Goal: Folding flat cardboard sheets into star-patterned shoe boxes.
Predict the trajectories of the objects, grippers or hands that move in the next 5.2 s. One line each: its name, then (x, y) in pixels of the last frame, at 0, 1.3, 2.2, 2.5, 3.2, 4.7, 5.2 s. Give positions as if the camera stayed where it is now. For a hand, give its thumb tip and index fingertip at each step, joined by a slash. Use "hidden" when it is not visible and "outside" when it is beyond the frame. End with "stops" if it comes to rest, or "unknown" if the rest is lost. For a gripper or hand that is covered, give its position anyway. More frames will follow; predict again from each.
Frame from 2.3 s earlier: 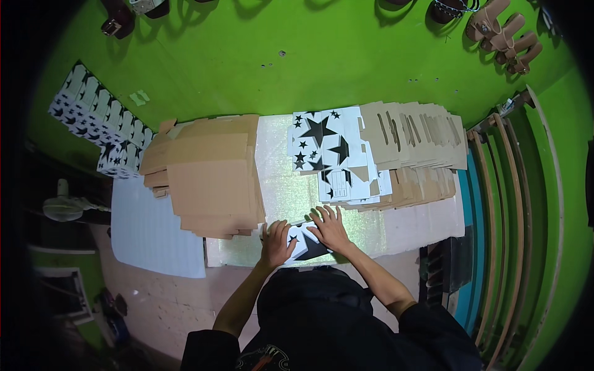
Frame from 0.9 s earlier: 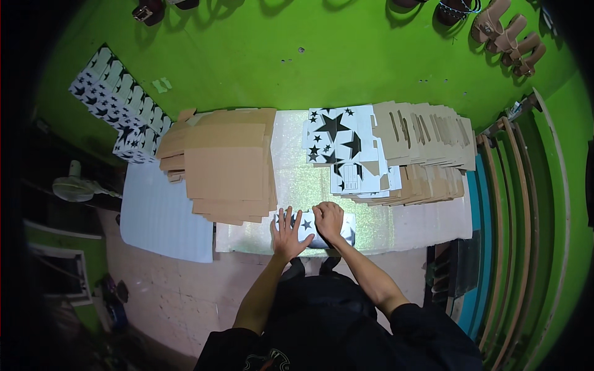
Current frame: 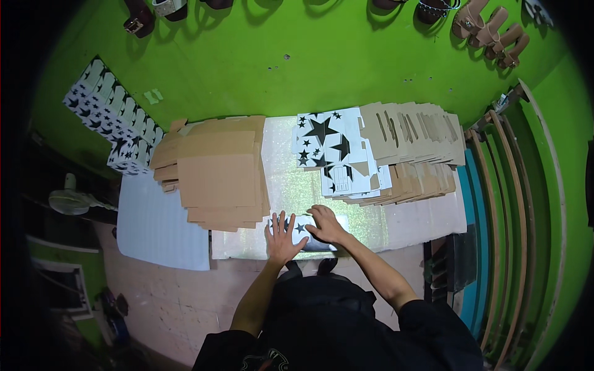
white shoe box with black stars: (307, 232) (306, 223) (305, 239) (300, 248) (207, 300) (115, 180) (121, 154)
left hand: (306, 239)/(293, 215) (285, 228)/(267, 209) (295, 271)/(298, 234) (299, 272)/(286, 235) (218, 318)/(195, 292) (119, 199)/(110, 170) (124, 170)/(119, 148)
right hand: (307, 226)/(307, 214) (326, 230)/(332, 212) (335, 245)/(312, 216) (326, 257)/(306, 230) (238, 304)/(207, 286) (128, 195)/(118, 178) (130, 165)/(122, 150)

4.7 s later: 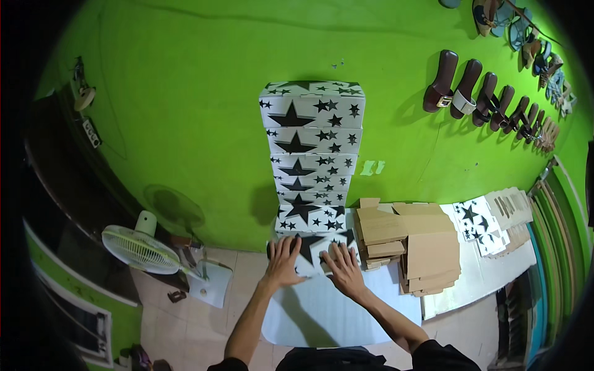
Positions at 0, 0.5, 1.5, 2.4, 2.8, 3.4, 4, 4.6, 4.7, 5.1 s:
white shoe box with black stars: (313, 253) (312, 221) (314, 207) (310, 212) stops
left hand: (308, 278)/(301, 240) (303, 241)/(303, 213) (305, 225)/(305, 205) (343, 332)/(326, 313) (371, 346)/(352, 330) outside (467, 339)/(461, 326) (498, 288)/(492, 279) (497, 276)/(491, 268) (493, 247)/(481, 242)
right hand: (333, 273)/(326, 252) (326, 238)/(322, 217) (324, 226)/(324, 204) (358, 328)/(366, 306) (387, 332)/(390, 312) (425, 353)/(428, 336) (486, 325)/(494, 307) (509, 285)/(514, 269) stops

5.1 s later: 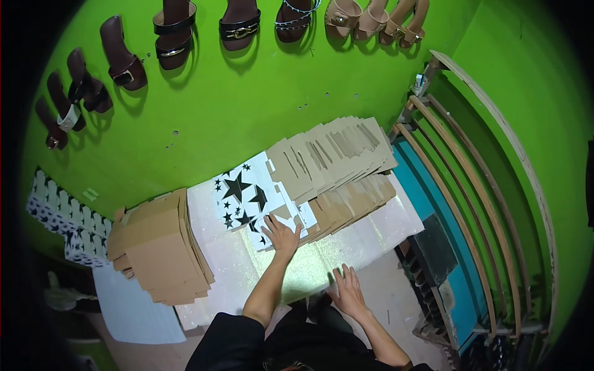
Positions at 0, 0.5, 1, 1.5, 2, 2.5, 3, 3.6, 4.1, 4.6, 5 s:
white shoe box with black stars: (253, 200) (251, 217) (246, 255) (238, 265) (245, 274) (250, 280) (256, 281) (254, 286) (249, 289) stops
left hand: (300, 227)/(274, 222) (277, 263)/(272, 264) (256, 315)/(257, 314) (228, 326)/(230, 325) (218, 313)/(219, 314) (217, 307)/(218, 307) (218, 312)/(214, 312) (216, 315)/(216, 318) (210, 320)/(208, 320) stops
right hand: (329, 293)/(336, 270) (319, 260)/(314, 240) (293, 233)/(281, 214) (282, 241)/(275, 233) (292, 257)/(289, 255) (286, 264)/(292, 254) (312, 274)/(316, 271) (311, 272)/(314, 272) (299, 287)/(300, 282) (300, 285)/(302, 283) (304, 282)/(309, 279)

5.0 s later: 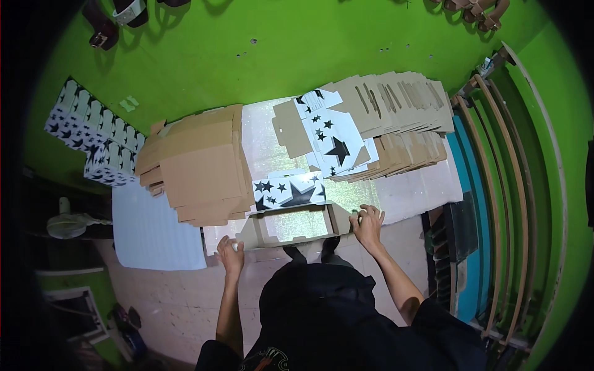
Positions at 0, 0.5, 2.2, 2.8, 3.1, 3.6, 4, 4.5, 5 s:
left hand: (242, 245)/(236, 243) (263, 238)/(256, 238) (260, 232)/(256, 235) (255, 215)/(255, 207) (264, 228)/(260, 220) (268, 220)/(262, 203) (266, 226)/(252, 205) (243, 242)/(228, 242) (265, 241)/(257, 230)
right hand: (352, 218)/(357, 217) (335, 224)/(342, 223) (331, 220)/(335, 215) (317, 200)/(317, 193) (320, 214)/(321, 204) (319, 204)/(319, 190) (328, 206)/(333, 187) (345, 215)/(353, 210) (321, 228)/(324, 212)

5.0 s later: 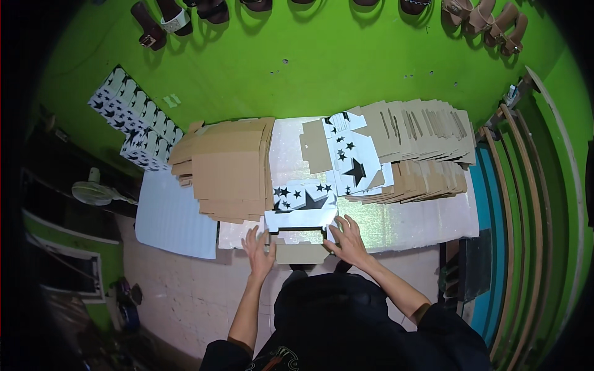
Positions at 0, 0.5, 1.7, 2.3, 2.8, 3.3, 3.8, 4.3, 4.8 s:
left hand: (273, 244)/(267, 232) (288, 246)/(284, 237) (279, 240)/(267, 230) (267, 246)/(264, 231) (273, 242)/(267, 227) (285, 248)/(284, 235) (290, 252)/(286, 216) (291, 248)/(293, 207) (281, 243)/(281, 205)
right hand: (326, 241)/(332, 227) (321, 240)/(326, 232) (332, 237)/(345, 229) (345, 241)/(344, 229) (332, 238)/(336, 224) (324, 245)/(322, 229) (318, 253)/(315, 215) (318, 247)/(315, 206) (319, 240)/(328, 204)

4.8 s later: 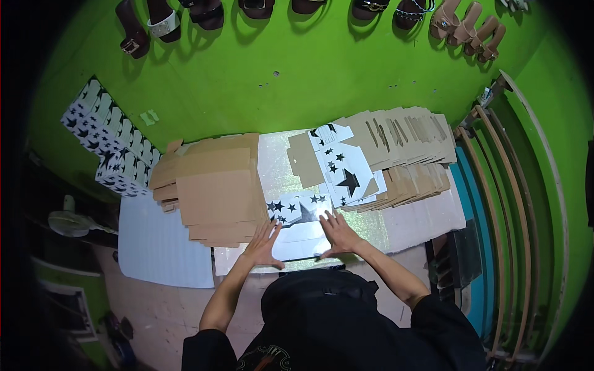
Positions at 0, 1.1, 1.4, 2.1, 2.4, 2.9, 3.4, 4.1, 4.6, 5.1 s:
white shoe box with black stars: (301, 231) (307, 231) (304, 202) (304, 238) (305, 237) (307, 247) stops
left hand: (283, 262)/(277, 223) (267, 241)/(262, 246) (263, 222)/(258, 226) (265, 252)/(263, 238) (260, 250)/(262, 243) (280, 275)/(276, 254) (288, 265)/(282, 262) (277, 243)/(273, 227) (272, 242)/(264, 239) (271, 225)/(263, 225)
right hand: (322, 253)/(325, 217) (345, 218)/(353, 222) (347, 214)/(355, 216) (332, 251)/(344, 226) (359, 225)/(352, 224) (334, 265)/(334, 246) (331, 256)/(335, 250) (336, 228)/(333, 214) stops

